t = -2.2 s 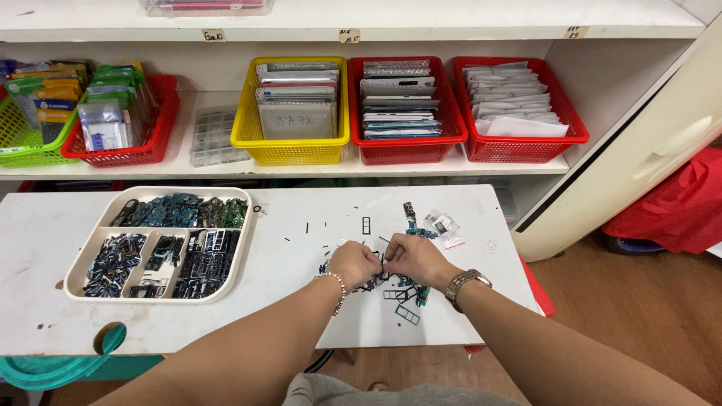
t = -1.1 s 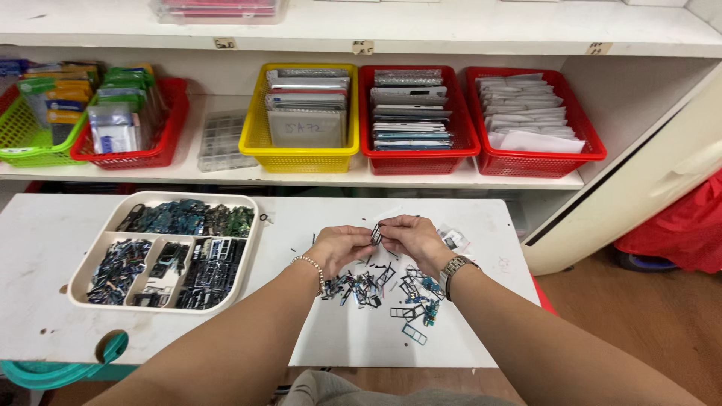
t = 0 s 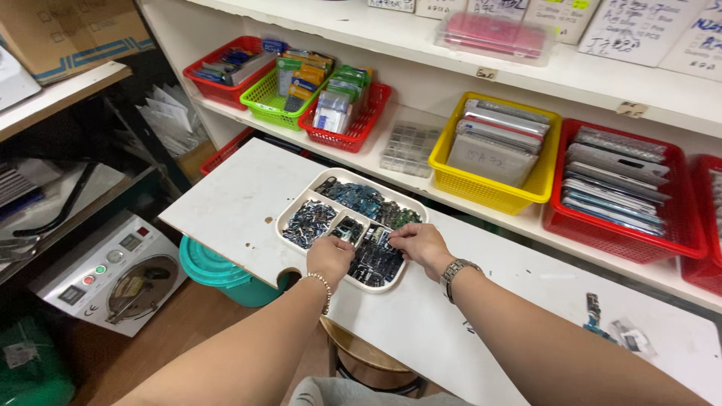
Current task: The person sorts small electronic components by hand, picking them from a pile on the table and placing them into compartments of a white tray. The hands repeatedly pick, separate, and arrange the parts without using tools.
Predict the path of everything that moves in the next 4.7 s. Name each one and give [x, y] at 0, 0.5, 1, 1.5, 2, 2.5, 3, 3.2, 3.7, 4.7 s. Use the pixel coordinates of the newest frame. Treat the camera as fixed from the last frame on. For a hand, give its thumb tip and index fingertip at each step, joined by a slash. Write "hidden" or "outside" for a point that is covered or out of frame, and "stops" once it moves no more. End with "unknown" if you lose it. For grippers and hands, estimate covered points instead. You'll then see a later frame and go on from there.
black SIM card tray: [387, 239] [363, 231] hidden hidden hidden hidden hidden hidden hidden hidden
small blue circuit board: [597, 328] [597, 328] [597, 328] [597, 328] [592, 330] [580, 325] [561, 309] [545, 301] [530, 277] [404, 220]
left hand: [351, 253]/[350, 253] [348, 256]/[351, 251] [399, 248]/[395, 246] [510, 298]/[508, 297] [564, 328]/[560, 332] [564, 320]/[553, 312] [552, 310]/[551, 307] [538, 304]/[536, 304] [521, 283]/[525, 285] [396, 224]/[392, 221]
right hand: [392, 243]/[391, 242] [369, 242]/[371, 235] [402, 241]/[405, 242] [523, 302]/[522, 302] [600, 343]/[607, 327] [603, 340]/[607, 333] [585, 328]/[602, 335] [571, 326]/[593, 328] [539, 287]/[541, 286] [406, 228]/[408, 228]

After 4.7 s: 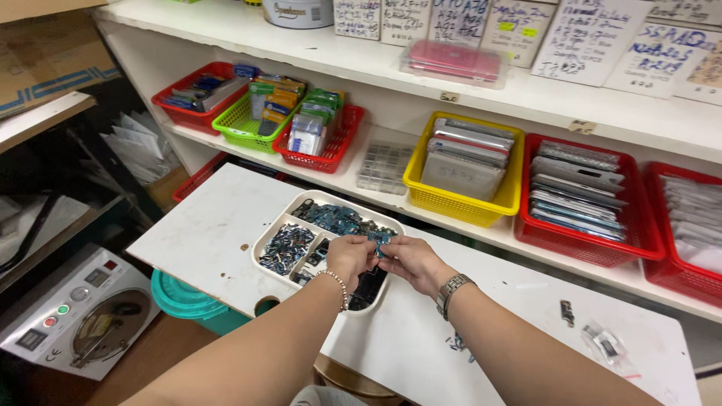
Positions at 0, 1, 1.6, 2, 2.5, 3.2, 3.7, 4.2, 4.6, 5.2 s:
small blue circuit board: [380, 239] [338, 219] hidden hidden hidden hidden hidden hidden hidden hidden
small black circuit board: [566, 310] [566, 310] [566, 310] [566, 310] [566, 310] [552, 318] [490, 289] [404, 253] [373, 232] hidden
left hand: [373, 243]/[369, 240] [333, 219]/[326, 214] [394, 241]/[391, 241] [455, 280]/[452, 279] [521, 329]/[524, 322] [518, 324]/[519, 322] [483, 295]/[483, 295] [399, 265]/[396, 259] [342, 241]/[345, 231] [347, 237]/[346, 215]
right hand: [383, 248]/[384, 247] [344, 224]/[349, 215] [400, 247]/[400, 243] [463, 289]/[464, 288] [550, 330]/[555, 318] [553, 333]/[570, 325] [502, 305]/[498, 303] [407, 268]/[418, 257] [365, 240]/[377, 231] [360, 238]/[365, 232]

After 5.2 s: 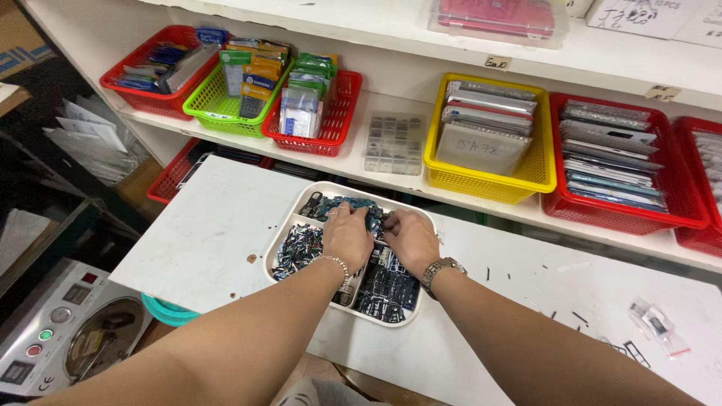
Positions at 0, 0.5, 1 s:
left hand: [368, 235]/[363, 209] [457, 269]/[460, 256] [551, 322]/[552, 317]
right hand: [386, 236]/[389, 228] [468, 269]/[468, 264] [595, 332]/[596, 325]

